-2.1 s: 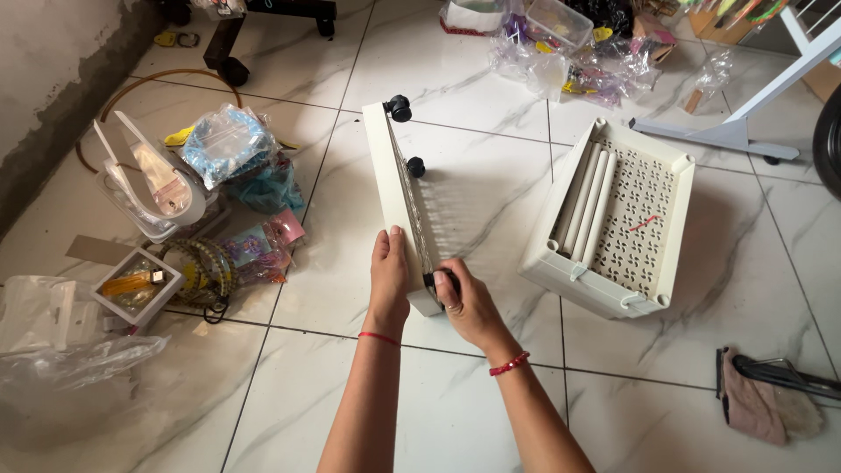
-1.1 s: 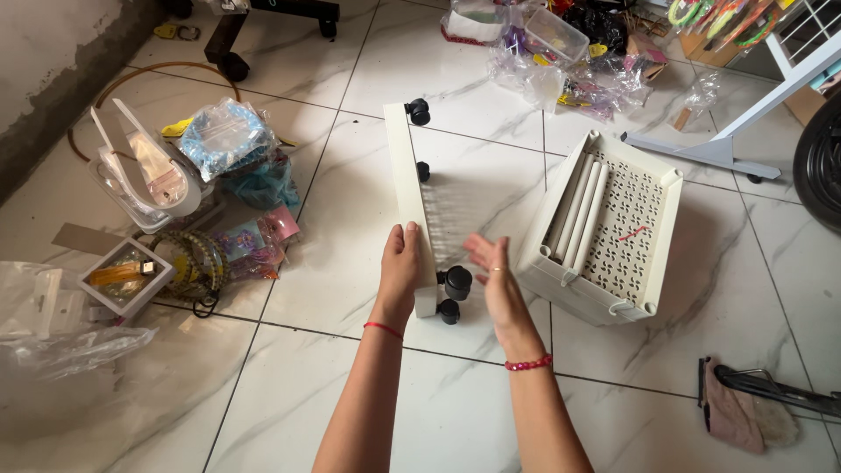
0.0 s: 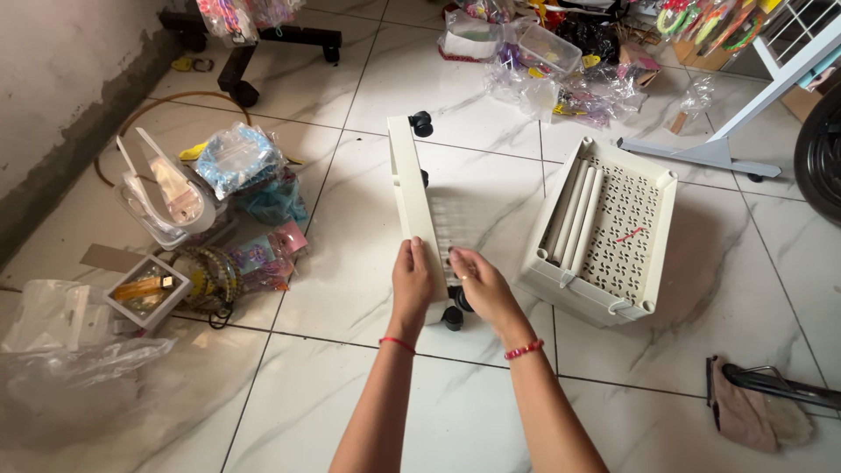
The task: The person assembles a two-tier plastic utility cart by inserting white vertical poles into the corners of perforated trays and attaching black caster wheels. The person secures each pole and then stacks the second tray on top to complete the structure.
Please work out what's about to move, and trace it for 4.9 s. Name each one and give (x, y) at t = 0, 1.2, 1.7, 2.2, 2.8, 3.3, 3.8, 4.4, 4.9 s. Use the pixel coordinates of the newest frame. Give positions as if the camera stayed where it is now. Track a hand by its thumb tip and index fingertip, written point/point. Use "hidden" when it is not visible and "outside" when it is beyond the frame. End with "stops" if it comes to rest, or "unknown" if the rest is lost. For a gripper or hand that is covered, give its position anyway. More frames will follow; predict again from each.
white perforated tray with black casters: (417, 213) (430, 189) (410, 212) (419, 214) (441, 206) stops
left hand: (417, 238)/(429, 254) (408, 222)/(426, 216) (391, 151)/(414, 166) (397, 184)/(422, 195) (431, 204)/(445, 224) (430, 207)/(442, 221) (435, 209)/(448, 225) (437, 208)/(449, 216) (437, 209)/(450, 211)
right hand: (454, 256)/(450, 256) (433, 260)/(459, 240) (409, 296)/(438, 272) (502, 215)/(475, 203) (486, 208)/(471, 230) (478, 220)/(469, 205) (483, 214)/(464, 216) (484, 225)/(475, 195) (500, 224)/(474, 194)

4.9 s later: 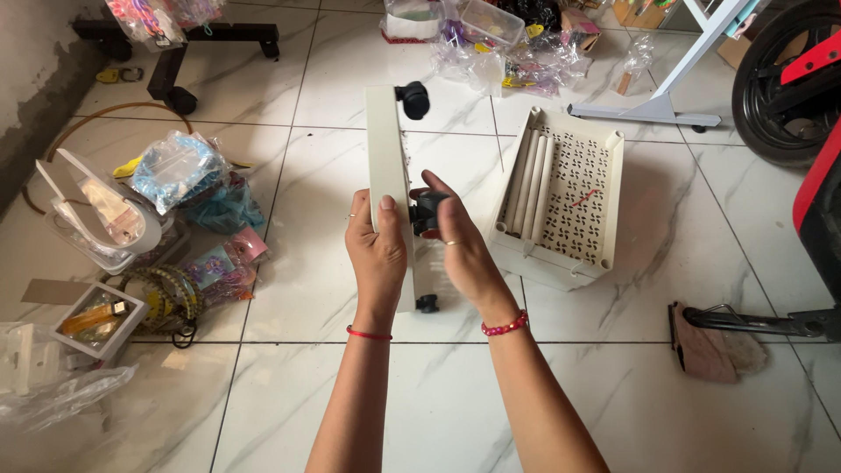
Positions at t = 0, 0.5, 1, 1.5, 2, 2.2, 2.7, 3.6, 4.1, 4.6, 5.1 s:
white perforated tray with black casters: (390, 187) (395, 179) (404, 179) (412, 181) (414, 179) (415, 182) (382, 224) (381, 228) (376, 233) (369, 240) (377, 232)
left hand: (387, 194)/(403, 196) (392, 205)/(405, 206) (403, 214)/(412, 224) (389, 221)/(404, 203) (414, 217)/(420, 233) (417, 217)/(424, 227) (483, 233)/(457, 238) (298, 279)/(276, 273) (286, 285)/(285, 276) (284, 280)/(281, 271) (293, 271)/(290, 263)
right hand: (451, 203)/(426, 175) (463, 162)/(450, 156) (466, 117)/(471, 96) (469, 104)/(455, 101) (462, 120)/(459, 114) (485, 144)/(475, 141) (449, 191)/(468, 178) (467, 197)/(475, 202) (472, 220)/(475, 217) (453, 245)/(464, 225) (440, 251)/(448, 237)

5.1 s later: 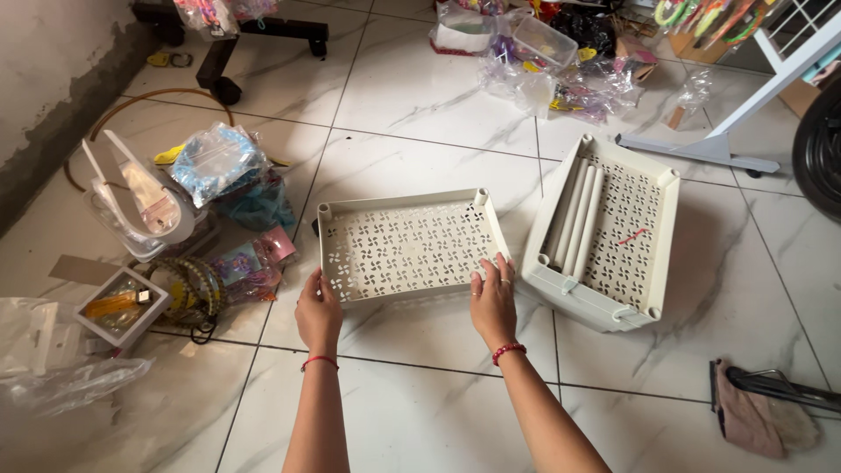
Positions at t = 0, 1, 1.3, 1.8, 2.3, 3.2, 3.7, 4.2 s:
white plastic pole: hidden (576, 200) (576, 200) (574, 195) (568, 202) (535, 191) (488, 206) (483, 215)
left hand: (324, 279)/(321, 269) (407, 299)/(413, 282) (407, 297)/(420, 284) (409, 297)/(422, 282) (398, 303)/(422, 282) (378, 296)/(380, 287) (366, 304)/(349, 303) (395, 306)/(388, 311)
right hand: (474, 275)/(483, 261) (552, 243)/(551, 236) (554, 241)/(555, 233) (545, 239)/(559, 227) (550, 225)/(548, 235) (508, 243)/(507, 231) (465, 256)/(471, 244) (449, 260)/(451, 242)

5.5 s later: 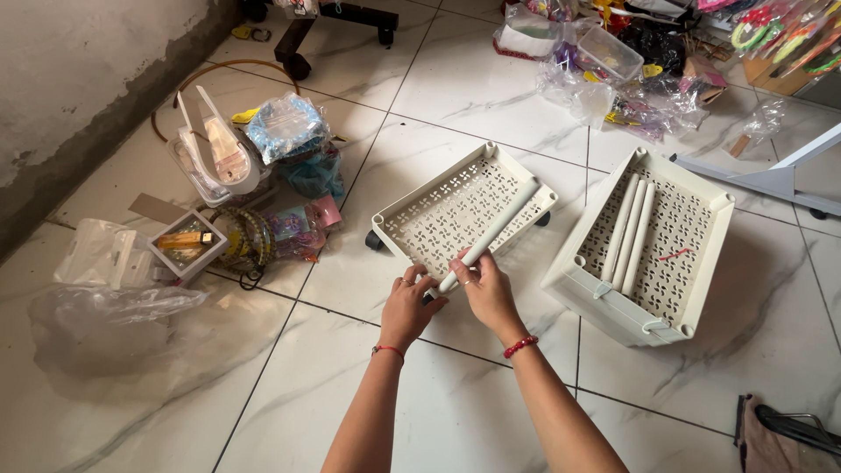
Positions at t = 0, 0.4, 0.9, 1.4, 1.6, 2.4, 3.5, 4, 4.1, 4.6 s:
white plastic pole: (490, 236) (469, 234) (470, 234) (472, 229) (471, 231) (474, 233) (486, 228) (493, 231) (495, 238) (573, 185)
right hand: (454, 263)/(460, 256) (444, 269)/(450, 262) (470, 186)/(474, 175) (491, 177)/(484, 217) (484, 186)/(477, 226) (468, 194)/(488, 232) (456, 200)/(464, 231) (449, 212)/(471, 237) (450, 212)/(467, 239) (448, 280)/(467, 266)

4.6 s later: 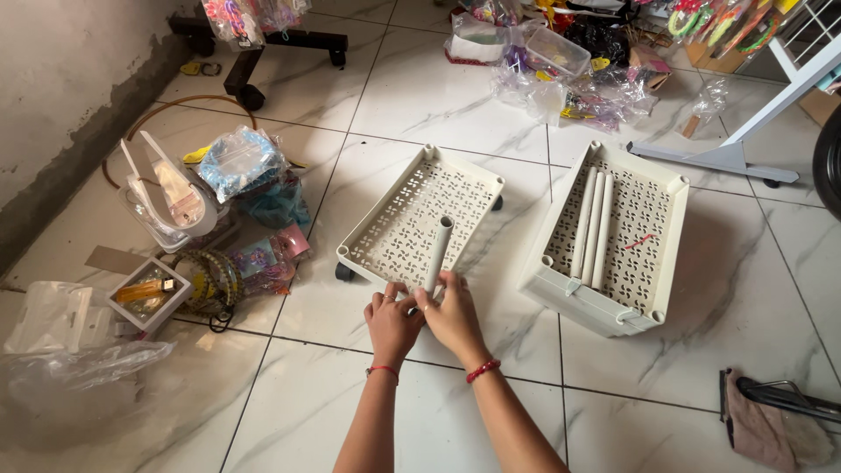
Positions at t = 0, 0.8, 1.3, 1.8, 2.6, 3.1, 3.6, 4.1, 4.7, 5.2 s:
white perforated tray with black casters: (422, 221) (422, 221) (420, 211) (421, 198) (417, 197) (414, 202) (417, 202) (423, 204) (433, 211) (431, 210)
white plastic pole: (594, 227) (594, 227) (594, 227) (594, 227) (594, 227) (594, 227) (594, 227) (594, 227) (594, 227) (605, 211)
white plastic pole: (603, 231) (603, 231) (603, 231) (603, 231) (603, 231) (603, 231) (603, 231) (603, 231) (603, 231) (630, 221)
left hand: (425, 308)/(422, 302) (365, 293)/(370, 262) (377, 285)/(384, 262) (373, 265)/(376, 252) (403, 266)/(402, 263) (419, 281)/(422, 267) (417, 279)/(419, 266) (430, 283)/(431, 272) (450, 288)/(449, 277) (449, 288)/(450, 276)
right hand: (419, 291)/(437, 274) (422, 305)/(433, 295) (446, 285)/(456, 274) (463, 267)/(465, 253) (466, 266)/(468, 247) (473, 261)/(482, 237) (501, 240)/(495, 236) (558, 231)/(553, 226) (576, 245)/(587, 235) (566, 239)/(574, 252)

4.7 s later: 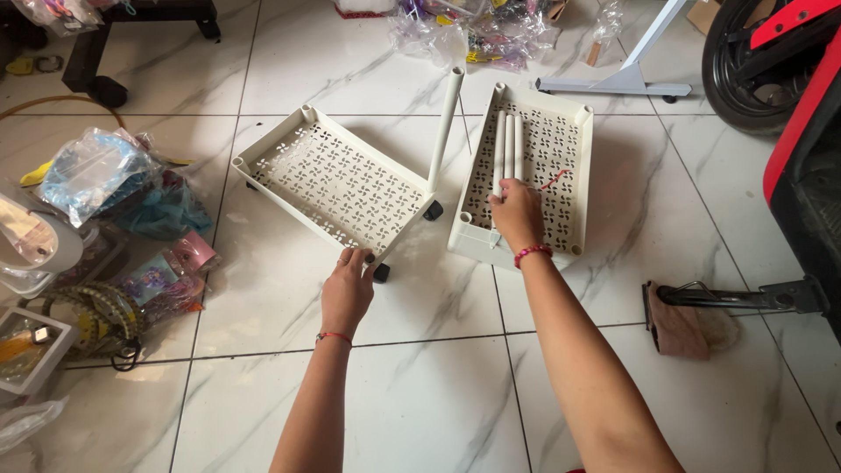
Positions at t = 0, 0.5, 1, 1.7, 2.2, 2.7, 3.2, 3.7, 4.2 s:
white plastic pole: (499, 158) (492, 156) (508, 140) (522, 137) (438, 161) (399, 188) (380, 196) (372, 199) (363, 205)
white plastic pole: (510, 159) (510, 158) (479, 163) stops
white plastic pole: (519, 160) (536, 164) (556, 179) stops
right hand: (491, 197)/(501, 185) (481, 193)/(491, 204) (499, 174)/(493, 175) (466, 180)/(478, 168) (416, 184)/(415, 185) (375, 208)/(375, 206) (358, 219)/(361, 218) (345, 205)/(356, 201) (354, 136)/(361, 174)

